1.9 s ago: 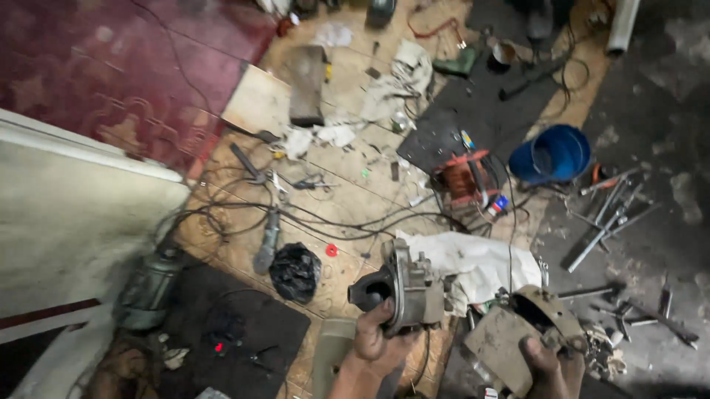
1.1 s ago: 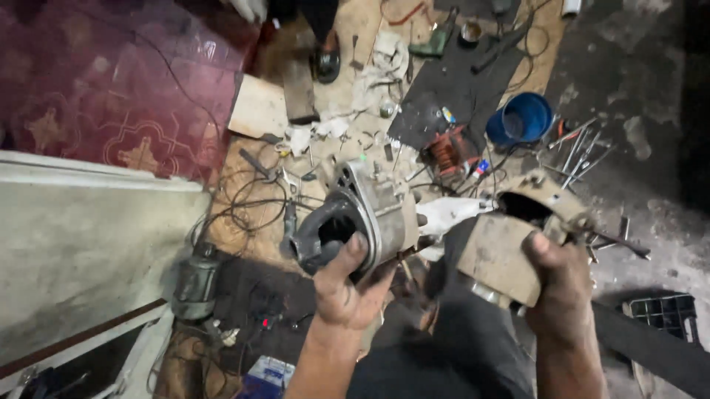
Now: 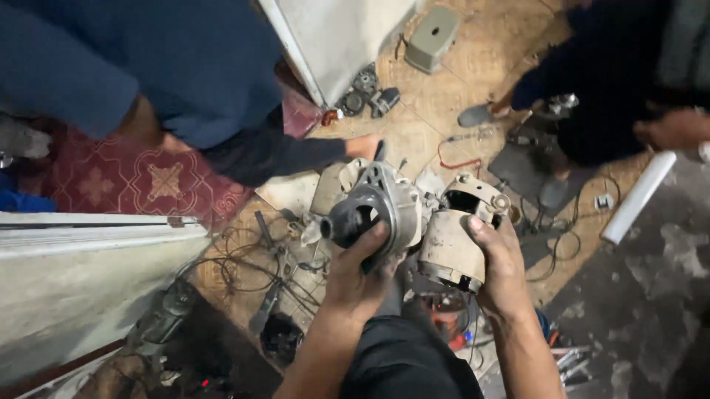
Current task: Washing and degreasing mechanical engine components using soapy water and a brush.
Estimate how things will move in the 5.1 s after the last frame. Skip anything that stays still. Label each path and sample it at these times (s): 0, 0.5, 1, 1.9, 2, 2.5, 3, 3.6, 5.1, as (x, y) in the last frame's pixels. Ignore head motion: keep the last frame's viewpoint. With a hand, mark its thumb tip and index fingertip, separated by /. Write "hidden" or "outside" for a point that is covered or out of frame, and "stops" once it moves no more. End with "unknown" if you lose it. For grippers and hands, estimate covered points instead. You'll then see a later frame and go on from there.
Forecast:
grey cast metal starter nose housing: (375, 211) outside outside outside outside outside outside outside outside
beige cylindrical motor casing: (455, 248) outside outside outside outside outside outside outside hidden
round beige motor end cap: (477, 193) outside outside outside outside outside outside outside outside
left hand: (386, 222)/(380, 209) outside outside outside outside outside outside outside unknown
right hand: (461, 215)/(462, 191) outside outside outside outside outside outside outside outside

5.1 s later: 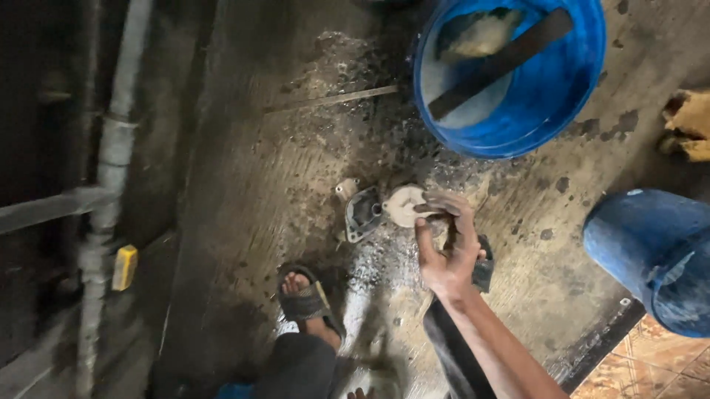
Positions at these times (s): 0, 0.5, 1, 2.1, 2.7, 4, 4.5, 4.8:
small bright blue bucket: (508, 64) (508, 64) (508, 64) (518, 165) (525, 161) (539, 162) (560, 160) (514, 151)
pale yellowish sponge: (479, 33) (479, 33) (479, 33) (506, 103) (511, 99) (525, 100) (535, 91) (485, 71)
dark flat strip: (499, 64) (499, 64) (499, 64) (531, 152) (537, 150) (544, 150) (562, 149) (508, 141)
right hand: (422, 219)/(430, 202) (412, 193)/(406, 182) (680, 210)/(687, 203) (623, 242)/(626, 231) (637, 239)/(632, 227) (595, 208)/(601, 188) (583, 201)/(578, 178) (539, 196)/(534, 176)

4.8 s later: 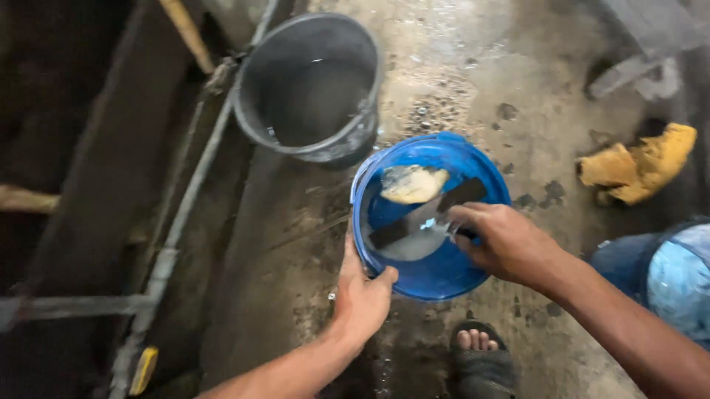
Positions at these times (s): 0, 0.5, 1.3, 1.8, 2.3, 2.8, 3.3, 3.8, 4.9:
small bright blue bucket: (432, 217) (263, 300) (252, 308) (232, 313) (236, 318) (239, 328) (264, 324) (268, 321) (274, 325)
pale yellowish sponge: (413, 183) (244, 278) (227, 294) (205, 305) (211, 305) (216, 311) (237, 303) (242, 299) (249, 297)
dark flat strip: (426, 213) (260, 303) (249, 307) (228, 317) (229, 328) (226, 339) (259, 316) (265, 300) (270, 299)
black tap lever handle: hidden outside (2, 260) outside (5, 256) stops
left hand: (390, 269)/(360, 214) (272, 348)/(237, 344) (264, 351)/(236, 344) (250, 354)/(221, 342) (252, 357)/(229, 343) (251, 370)/(229, 353) (275, 363)/(241, 341) (279, 360)/(247, 345) (282, 362)/(247, 339)
right hand: (455, 240)/(445, 227) (246, 336)/(236, 302) (54, 266)/outside (18, 298)/outside (262, 290)/(272, 282) (295, 291)/(298, 296) (306, 309)/(300, 302) (308, 299)/(305, 296) (322, 300)/(325, 299)

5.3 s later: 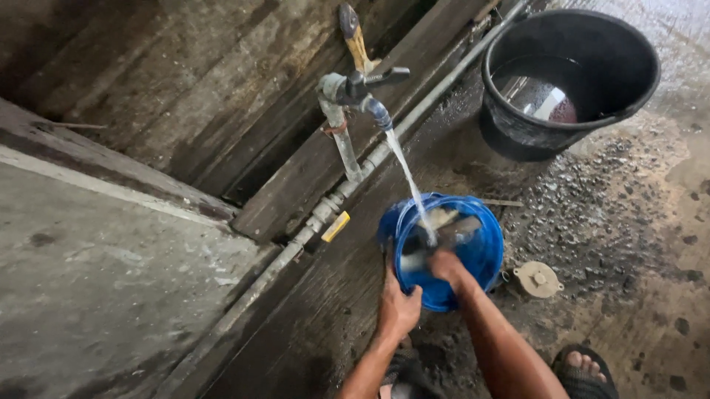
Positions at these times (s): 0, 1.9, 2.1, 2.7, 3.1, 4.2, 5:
right hand: (431, 256)/(436, 261) (422, 248)/(423, 253) (421, 252)/(424, 250) (420, 252)/(427, 250) (423, 255)/(425, 257) (411, 256)/(425, 256) (422, 257)/(427, 267)

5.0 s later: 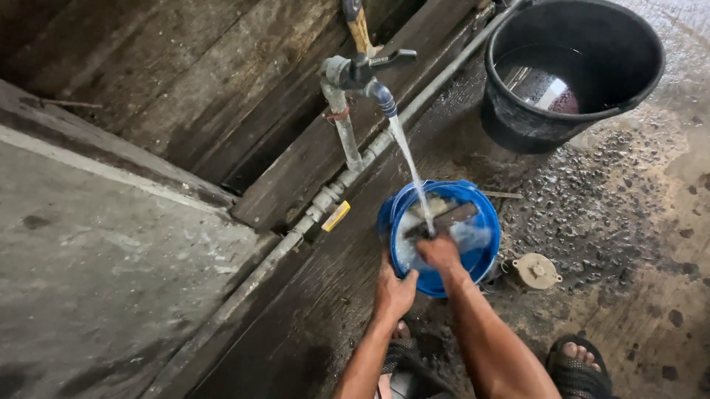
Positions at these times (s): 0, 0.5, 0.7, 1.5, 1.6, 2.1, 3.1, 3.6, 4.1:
small bright blue bucket: (443, 238) (444, 239) (443, 239) (444, 237) (445, 237) (447, 237) (434, 228) (440, 228) (523, 230)
pale yellowish sponge: (434, 207) (435, 207) (435, 207) (435, 205) (438, 205) (435, 205) (421, 204) (424, 201) (461, 189)
dark flat strip: (447, 218) (447, 219) (448, 218) (449, 217) (451, 216) (456, 216) (440, 211) (448, 213) (534, 222)
black tap lever handle: (385, 62) (385, 62) (385, 62) (385, 62) (385, 62) (385, 62) (385, 62) (372, 46) (356, 51)
left hand: (418, 275)/(397, 249) (418, 274)/(398, 248) (418, 273)/(395, 248) (413, 271)/(397, 247) (411, 271)/(396, 246) (408, 270)/(393, 246) (404, 263)/(385, 241) (406, 264)/(388, 243) (436, 240)/(406, 212)
right hand: (420, 250)/(424, 260) (409, 244)/(421, 249) (414, 248)/(421, 256) (422, 248)/(421, 254) (419, 244)/(421, 245) (419, 244)/(423, 245) (430, 247)/(438, 239) (368, 40)/(381, 49) (557, 205)/(580, 193)

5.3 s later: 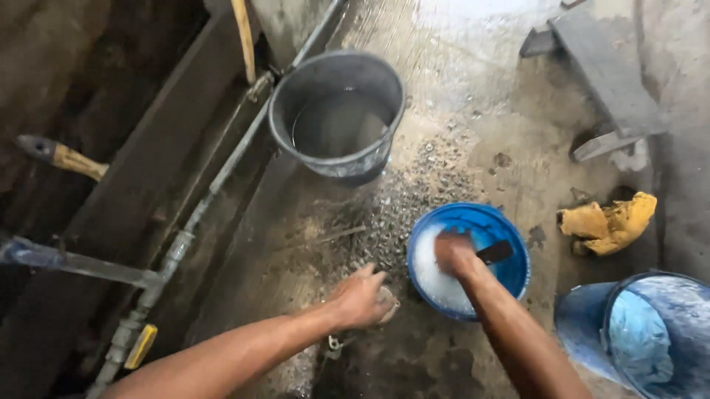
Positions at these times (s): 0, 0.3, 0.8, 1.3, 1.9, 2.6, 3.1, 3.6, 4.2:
round beige motor end cap: (385, 301) (390, 306) (398, 294) (436, 274) (426, 328) (414, 328) (409, 331) (402, 338) (396, 335)
pale yellowish sponge: hidden hidden hidden hidden (505, 290) (427, 339) (424, 336) (425, 340) (410, 349)
left hand: (398, 303)/(388, 275) (385, 329)/(396, 285) (425, 294)/(387, 276) (458, 290)/(430, 259) (407, 313)/(420, 309) (397, 324)/(413, 317) (406, 323)/(420, 319) (386, 319)/(421, 315) (392, 322)/(415, 319)
right hand: (444, 252)/(443, 246) (441, 297)/(442, 290) (460, 285)/(459, 282) (491, 280)/(488, 269) (493, 305)/(489, 268) (424, 356)/(432, 319) (422, 348)/(426, 317) (428, 358)/(428, 327) (405, 367)/(410, 344)

